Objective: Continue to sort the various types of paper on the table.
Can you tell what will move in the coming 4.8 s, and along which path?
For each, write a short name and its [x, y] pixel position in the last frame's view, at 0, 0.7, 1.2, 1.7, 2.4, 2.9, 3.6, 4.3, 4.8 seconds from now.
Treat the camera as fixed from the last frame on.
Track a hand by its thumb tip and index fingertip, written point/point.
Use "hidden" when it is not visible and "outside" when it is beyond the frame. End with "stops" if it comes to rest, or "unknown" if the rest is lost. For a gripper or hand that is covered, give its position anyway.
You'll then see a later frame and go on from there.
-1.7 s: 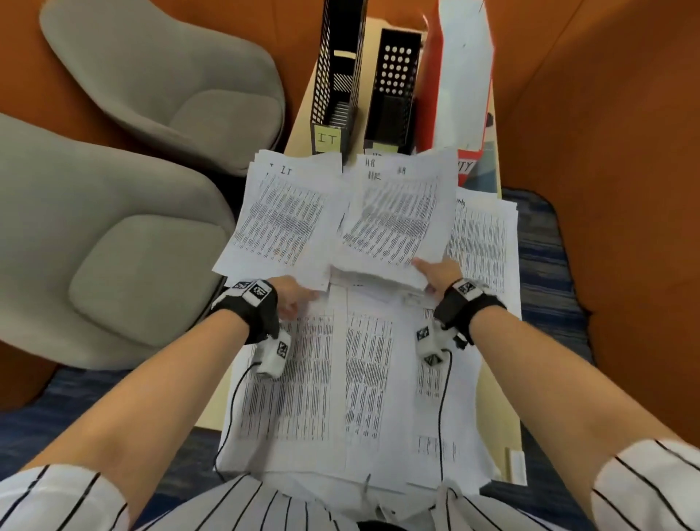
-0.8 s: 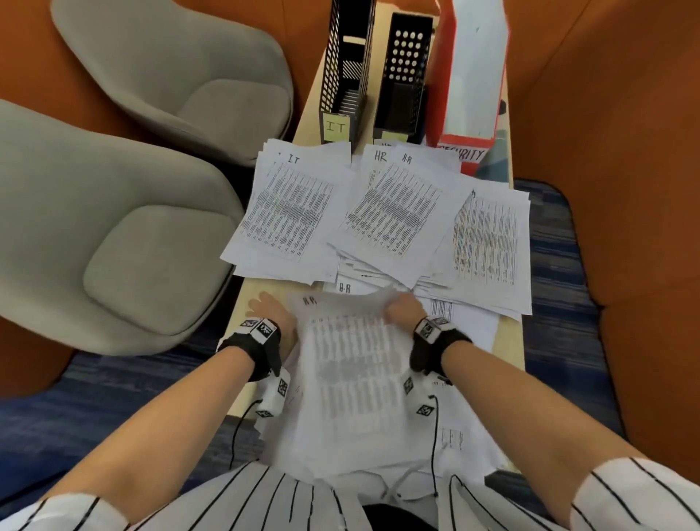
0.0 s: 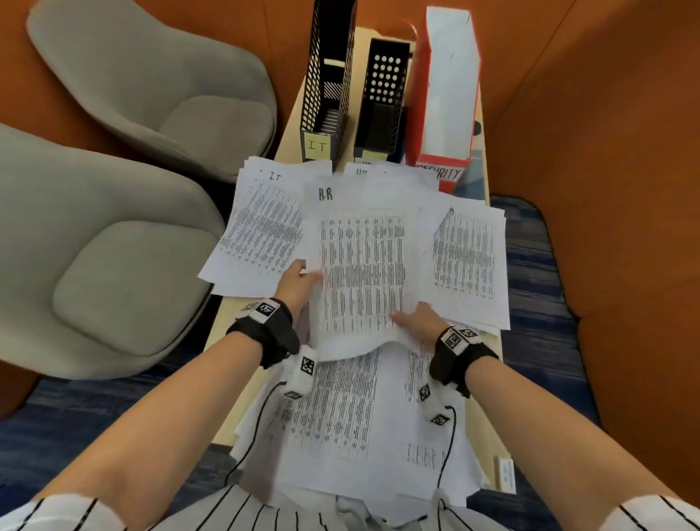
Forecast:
printed sheet marked HR: [363, 268] [369, 223] [369, 223] [369, 223] [369, 223] [369, 223] hidden hidden hidden
bunch of sheets marked HR: [339, 405] [358, 398] [346, 406] [374, 404] [358, 400] [345, 282] [364, 204] stops
bunch of sheets marked Security: hidden hidden hidden hidden hidden hidden [385, 362] [368, 395] [353, 398]
left hand: [318, 275]/[317, 271] [314, 340]/[323, 333] [338, 331]/[330, 322] [348, 337]/[338, 336] [354, 363]/[345, 348] [328, 269]/[314, 268] [315, 344]/[308, 328] [326, 340]/[321, 334] [325, 351]/[321, 340]
right hand: [388, 311]/[392, 313] [388, 337]/[422, 314] [411, 351]/[409, 324] [452, 350]/[453, 349] [420, 344]/[425, 338] [386, 311]/[389, 301] [396, 318]/[407, 324] [354, 373]/[369, 381] [403, 359]/[438, 339]

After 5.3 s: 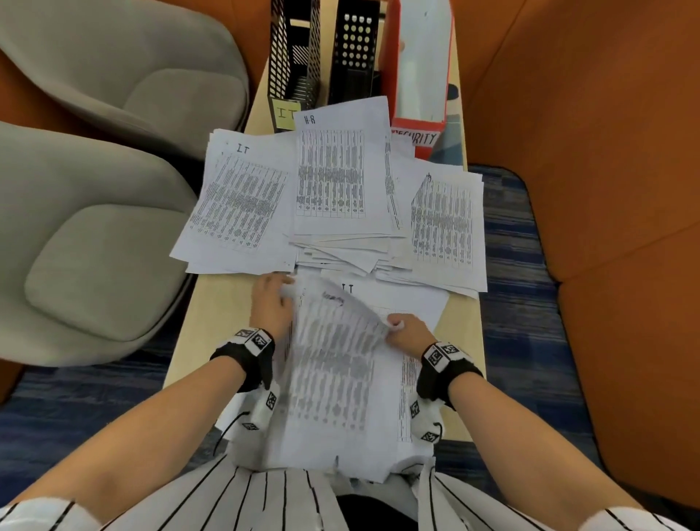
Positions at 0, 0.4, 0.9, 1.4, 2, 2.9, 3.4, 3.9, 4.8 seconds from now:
bunch of sheets marked Security: [334, 370] [365, 378] [338, 368] [342, 349] [338, 357] [333, 352] [307, 234] [315, 246] [484, 194]
left hand: [280, 297]/[288, 280] [303, 307]/[293, 292] [292, 300]/[296, 304] [262, 231]/[266, 236] [240, 322]/[248, 298] [262, 279]/[255, 282] [256, 197]/[248, 205] [249, 168]/[252, 185] [333, 270]/[323, 280]
right hand: [394, 338]/[393, 340] [423, 330]/[419, 340] [389, 328]/[395, 325] [392, 309]/[394, 304] [390, 313]/[393, 310] [388, 318]/[394, 313] [365, 218]/[362, 220] [371, 211]/[369, 202] [467, 267]/[476, 269]

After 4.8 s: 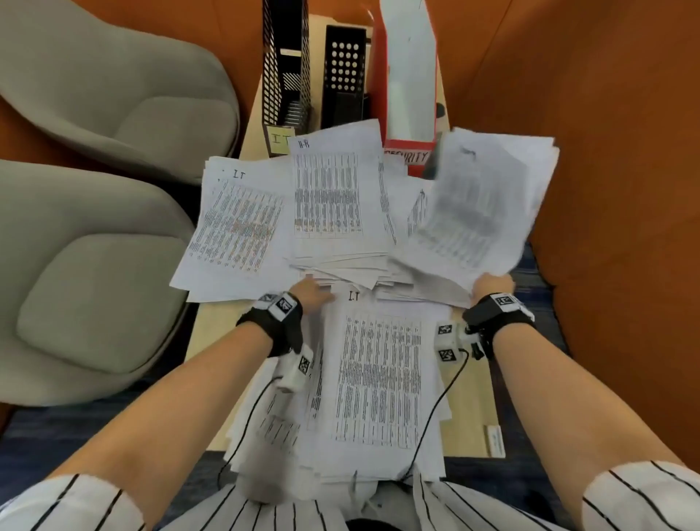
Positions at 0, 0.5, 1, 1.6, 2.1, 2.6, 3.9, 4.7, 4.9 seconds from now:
bunch of sheets marked Security: [478, 210] [448, 228] [447, 237] [439, 241] stops
bunch of sheets marked IT: [380, 378] [385, 378] [380, 376] [380, 392] [347, 385] [245, 233] [243, 226] stops
bunch of sheets marked HR: hidden hidden hidden hidden hidden [357, 365] [335, 398] [332, 404] [330, 402]
left hand: [336, 293]/[326, 302] [334, 337]/[323, 331] [338, 322]/[327, 334] [328, 332]/[323, 344] [330, 330]/[336, 318] [209, 261]/[210, 259] [289, 337]/[296, 317] [298, 346]/[288, 330] [284, 341]/[283, 337]
right hand: [467, 281]/[476, 283] [491, 263]/[493, 262] [441, 250]/[462, 234] [378, 325]/[365, 299] [370, 311]/[370, 296] [366, 284]/[357, 280] [382, 329]/[415, 310] [375, 364]/[373, 366] [365, 335]/[345, 339]

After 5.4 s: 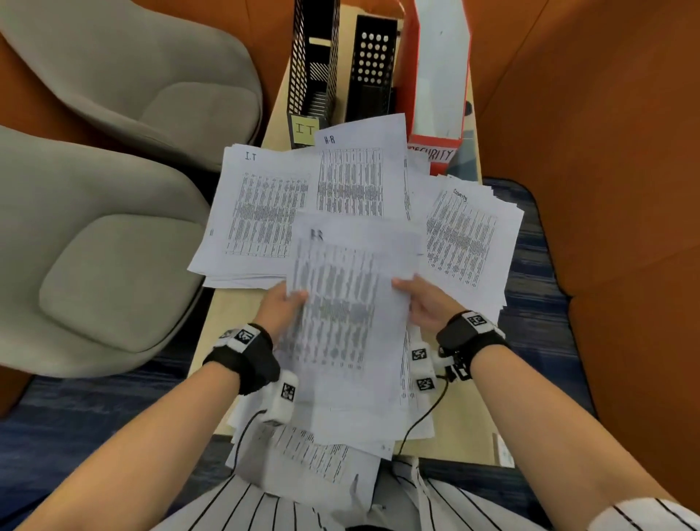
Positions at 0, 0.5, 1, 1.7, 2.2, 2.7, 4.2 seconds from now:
bunch of sheets marked HR: [345, 312] [372, 187] [366, 137] stops
printed sheet marked HR: hidden [371, 355] [370, 363] [355, 381] [361, 370] [357, 348] [356, 218]
bunch of sheets marked IT: hidden hidden hidden [315, 309] [315, 309] [315, 309] [331, 383]
left hand: [305, 290]/[308, 281] [316, 330]/[313, 336] [342, 364]/[329, 362] [315, 373]/[315, 368] [317, 381]/[334, 365] [329, 332]/[309, 340] [312, 298]/[297, 285]
right hand: [391, 285]/[383, 277] [407, 238]/[415, 238] [383, 339]/[425, 313] [397, 347]/[409, 334] [399, 343]/[428, 290] [388, 340]/[412, 338] [445, 251]/[443, 261]

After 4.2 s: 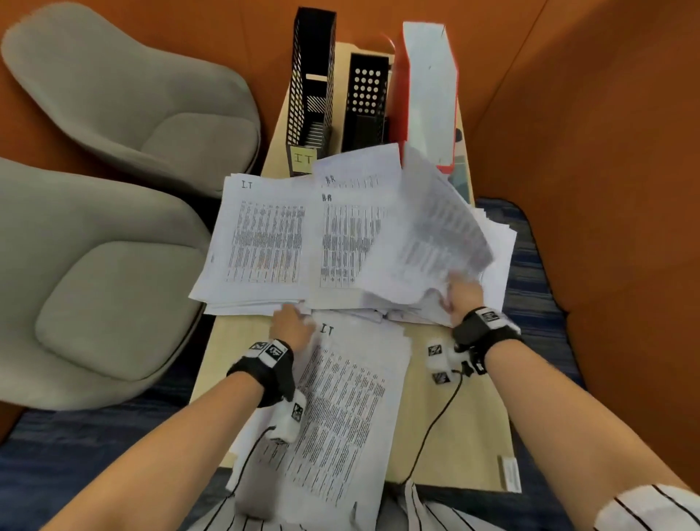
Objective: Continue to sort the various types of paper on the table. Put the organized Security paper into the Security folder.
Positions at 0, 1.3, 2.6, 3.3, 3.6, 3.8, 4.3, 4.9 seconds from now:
printed sheet marked Security: [429, 230] [475, 284] stops
bunch of sheets marked IT: [334, 411] [353, 425] [327, 422] [328, 382] [334, 262] [277, 232] [274, 239] [274, 239]
printed sheet marked Security: hidden hidden [375, 455] [375, 455] [375, 455] [375, 455] [345, 420] [353, 369]
left hand: [313, 323]/[297, 311] [353, 411]/[338, 358] [343, 354]/[339, 339] [291, 348]/[294, 335] [281, 309]/[281, 302] [231, 258]/[226, 256] [288, 340]/[289, 340] [306, 322]/[308, 315]
right hand: [442, 274]/[441, 283] [330, 345]/[341, 355] [341, 333]/[348, 346] [371, 332]/[390, 321] [360, 298]/[359, 291] [356, 344]/[362, 322] [367, 361]/[396, 329] [378, 390]/[375, 378]

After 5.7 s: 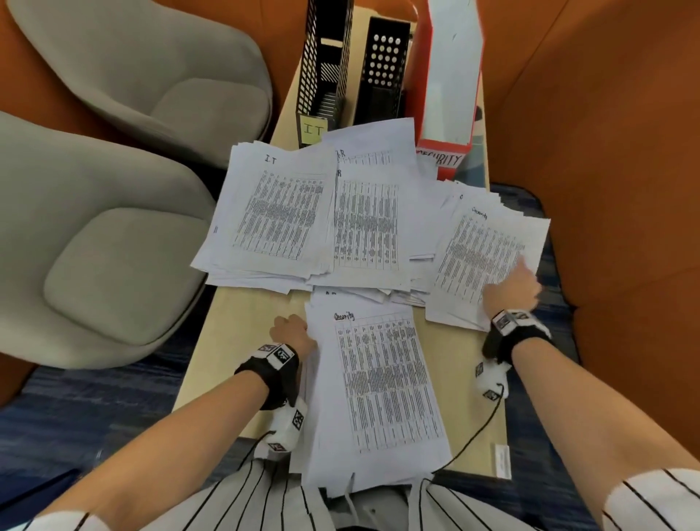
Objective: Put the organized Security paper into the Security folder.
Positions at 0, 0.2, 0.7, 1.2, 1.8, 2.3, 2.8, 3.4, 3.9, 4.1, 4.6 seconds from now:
printed sheet marked Security: [385, 389] [397, 395] [399, 396] [413, 281] [472, 270] [503, 255] [493, 255] [490, 240] stops
printed sheet marked HR: hidden hidden hidden hidden [390, 247] [407, 230] [383, 229] [368, 269] [379, 204] [380, 208] [382, 213]
left hand: [312, 341]/[300, 327] [329, 352]/[327, 343] [353, 364]/[358, 353] [359, 233]/[359, 208] [385, 227]/[390, 211] [372, 190]/[373, 152] [341, 179]/[344, 152] [338, 259]/[338, 237] [339, 221]/[347, 185] [368, 260]/[384, 242] [361, 264]/[369, 255]
right hand: [492, 286]/[514, 265] [405, 327]/[436, 315] [409, 358]/[418, 349] [459, 252]/[478, 239] [527, 253]/[532, 261] [567, 255]/[555, 248] [478, 217]/[491, 205] [403, 255]/[419, 232] [422, 236]/[423, 232] [457, 238]/[485, 240] [479, 280]/[480, 273]

